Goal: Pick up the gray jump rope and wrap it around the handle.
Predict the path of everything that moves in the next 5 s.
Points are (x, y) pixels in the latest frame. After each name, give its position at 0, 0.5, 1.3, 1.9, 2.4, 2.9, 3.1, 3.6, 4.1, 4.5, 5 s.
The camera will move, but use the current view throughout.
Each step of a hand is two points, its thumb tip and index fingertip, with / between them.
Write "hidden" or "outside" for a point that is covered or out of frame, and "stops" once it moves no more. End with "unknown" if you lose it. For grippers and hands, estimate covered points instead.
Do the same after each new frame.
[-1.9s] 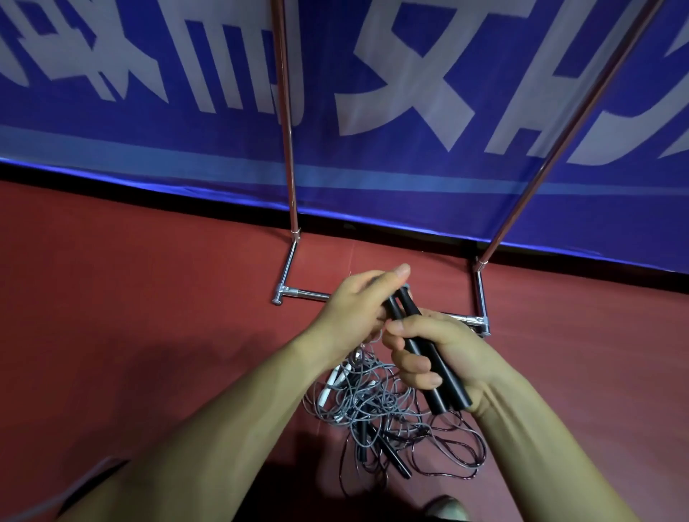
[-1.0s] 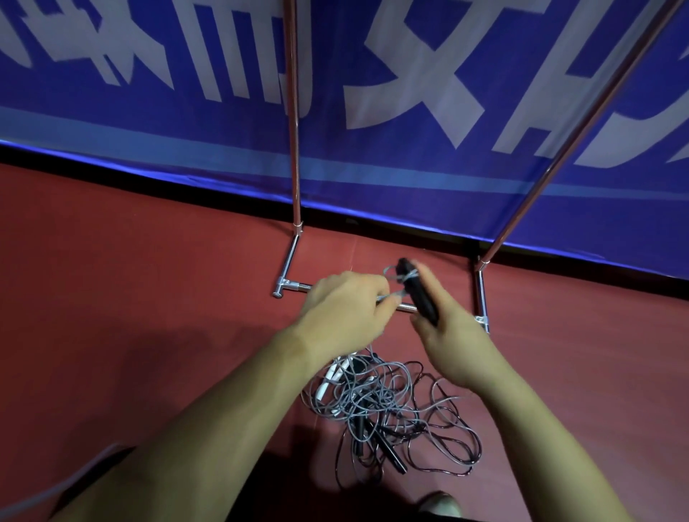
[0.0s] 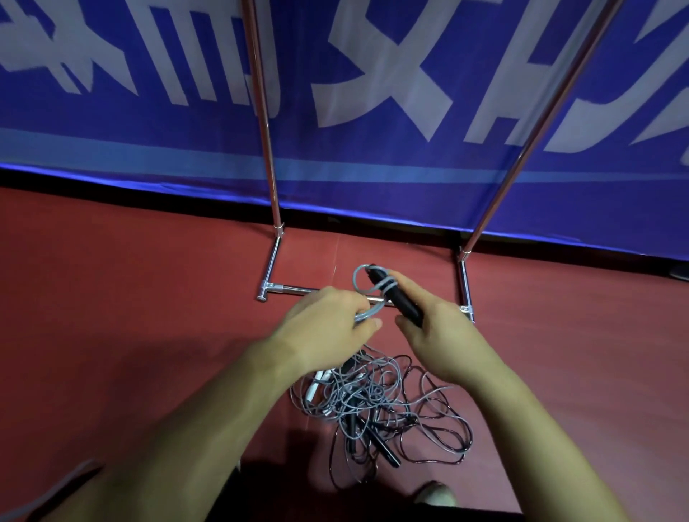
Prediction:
gray jump rope with black handles: (401, 299) (355, 335) (387, 308) (395, 284) (382, 329) (364, 338) (369, 333) (423, 278) (361, 351) (380, 308) (388, 307)
left hand: (382, 313)/(355, 328) (364, 301)/(348, 305) (369, 286)/(362, 294) (367, 265)/(363, 289) (392, 305)/(379, 306) (373, 315)/(359, 314) (377, 300)/(370, 314) (397, 301)/(386, 332) (377, 318)/(365, 328) (384, 291)/(375, 314) (399, 315)/(379, 319)
right hand: (399, 319)/(380, 262) (358, 350)/(330, 304) (393, 323)/(372, 271) (380, 306)/(391, 236) (392, 342)/(370, 291) (377, 355)/(362, 306) (371, 361)/(358, 276) (414, 299)/(406, 285) (379, 368)/(355, 353) (380, 338)/(376, 291) (395, 322)/(386, 319)

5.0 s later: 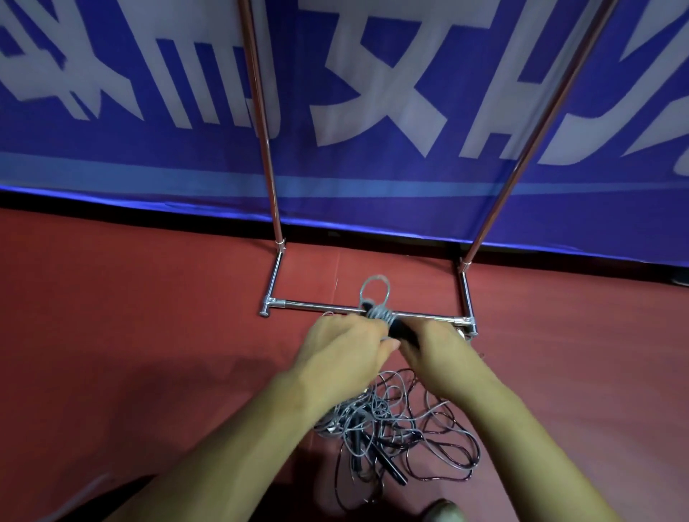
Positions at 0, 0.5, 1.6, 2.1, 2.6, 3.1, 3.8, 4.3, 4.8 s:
gray jump rope with black handles: (389, 323) (368, 353) (375, 339) (366, 324) (403, 299) (370, 354) (401, 282) (388, 299) (352, 376)
left hand: (399, 331)/(380, 335) (385, 333)/(374, 344) (391, 329)/(375, 330) (387, 308)/(380, 336) (399, 318)/(378, 337) (389, 313)/(382, 328) (413, 302)/(376, 330) (388, 318)/(373, 326) (379, 355)/(367, 354)
right hand: (396, 338)/(387, 334) (390, 383)/(391, 368) (384, 350)/(375, 342) (379, 353)/(393, 331) (418, 316)/(425, 308) (396, 355)/(397, 347) (420, 286)/(420, 282) (404, 305)/(402, 293) (370, 363)/(375, 361)

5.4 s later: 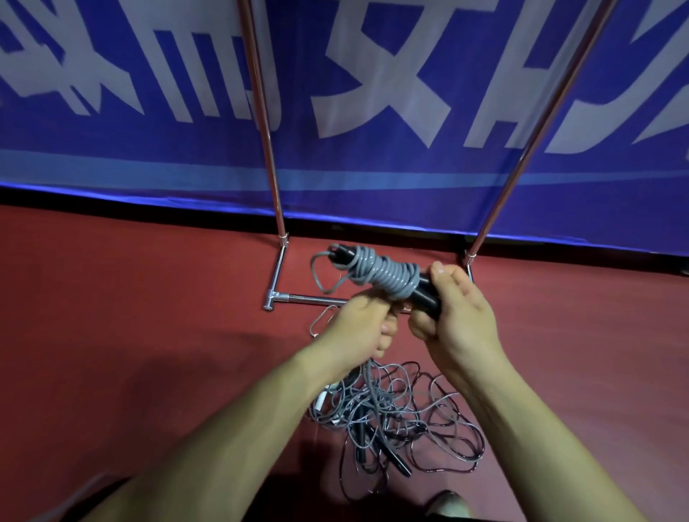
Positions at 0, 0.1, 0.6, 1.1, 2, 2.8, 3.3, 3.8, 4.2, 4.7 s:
gray jump rope with black handles: (394, 279) (396, 279) (368, 365) (398, 311) (358, 373) (398, 308) (351, 358) (357, 359) (350, 365) (327, 367)
left hand: (385, 300)/(393, 317) (403, 308)/(412, 332) (407, 347)/(367, 335) (401, 285)/(411, 295) (398, 343)/(371, 340) (406, 359)/(404, 360) (401, 320)/(379, 330) (402, 300)/(395, 356) (410, 338)/(389, 367) (385, 349)/(382, 353)
right hand: (434, 266)/(431, 284) (442, 265)/(437, 284) (389, 306)/(403, 330) (420, 272)/(422, 288) (382, 309)/(391, 332) (435, 279)/(427, 305) (377, 304)/(392, 329) (384, 287)/(379, 322) (372, 301)/(388, 325) (366, 321)/(365, 334)

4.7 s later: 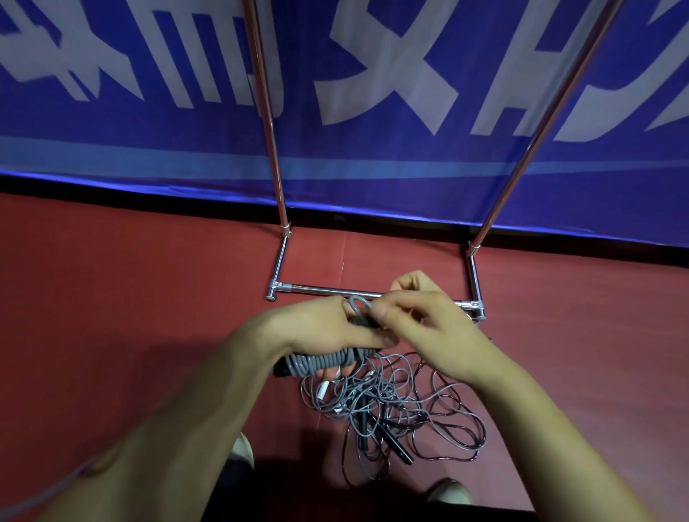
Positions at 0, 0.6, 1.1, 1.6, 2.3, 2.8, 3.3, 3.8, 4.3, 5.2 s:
gray jump rope with black handles: (332, 355) (337, 342) (336, 330) (340, 329) (341, 326) (342, 335) (342, 346) (342, 342) (343, 322) (356, 308)
left hand: (390, 338)/(388, 342) (390, 353)/(379, 344) (381, 333)/(372, 325) (365, 303)/(375, 324) (371, 293)/(379, 301) (381, 304)/(385, 307) (386, 318)/(382, 330) (376, 296)/(380, 342) (373, 268)/(382, 304) (375, 248)/(377, 279)
right hand: (371, 309)/(371, 323) (396, 286)/(398, 300) (389, 293)/(389, 296) (389, 295)/(401, 303) (399, 281)/(392, 288) (391, 310)/(399, 334) (386, 329)/(383, 338) (380, 326)/(380, 340) (372, 304)/(367, 292) (374, 288)/(374, 297)

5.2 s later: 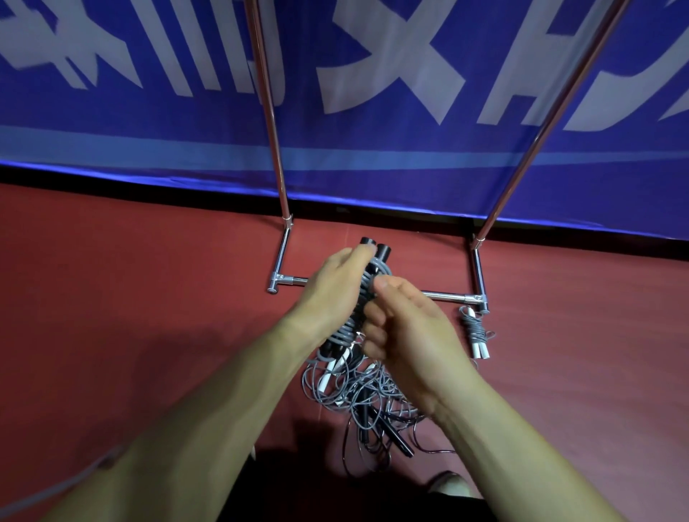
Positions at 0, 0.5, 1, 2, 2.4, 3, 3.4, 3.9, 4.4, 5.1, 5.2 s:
gray jump rope with black handles: (357, 301) (350, 300) (337, 342) (395, 291) (390, 262) (353, 284) (353, 280) (353, 276) (358, 279) (374, 273) (367, 271)
left hand: (377, 239)/(378, 272) (391, 261)/(371, 262) (383, 267)/(370, 319) (389, 325)/(417, 258) (377, 241)/(384, 261) (377, 248)/(375, 265) (370, 251)/(367, 252) (374, 256)/(382, 250) (374, 249)/(409, 251) (377, 245)/(382, 252) (370, 241)/(375, 248)
right hand: (376, 280)/(376, 290) (356, 304)/(363, 324) (362, 310)/(352, 315) (376, 304)/(384, 269) (376, 290)/(401, 232) (375, 288)/(375, 278) (377, 284)/(385, 282) (378, 284)/(375, 251) (371, 285)/(344, 293) (356, 286)/(365, 276) (352, 293)/(368, 261)

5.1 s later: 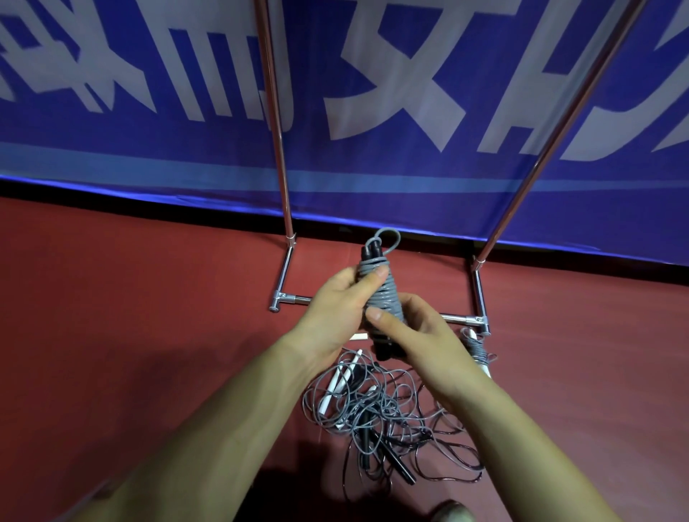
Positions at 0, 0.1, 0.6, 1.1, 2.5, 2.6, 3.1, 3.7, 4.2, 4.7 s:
gray jump rope with black handles: (380, 300) (373, 297) (369, 303) (357, 300) (347, 299) (352, 301) (347, 290) (364, 212) outside outside
left hand: (383, 272)/(388, 279) (376, 268)/(381, 275) (367, 265)/(375, 277) (352, 253)/(361, 273) (338, 256)/(362, 285) (345, 258)/(366, 286) (343, 243)/(351, 259) (358, 192)/(361, 182) outside outside
right hand: (364, 314)/(371, 303) (360, 321)/(374, 288) (362, 317)/(375, 280) (379, 302)/(381, 318) (375, 308)/(364, 315) (377, 308)/(368, 315) (393, 329)/(376, 334) (350, 241)/(356, 199) outside outside

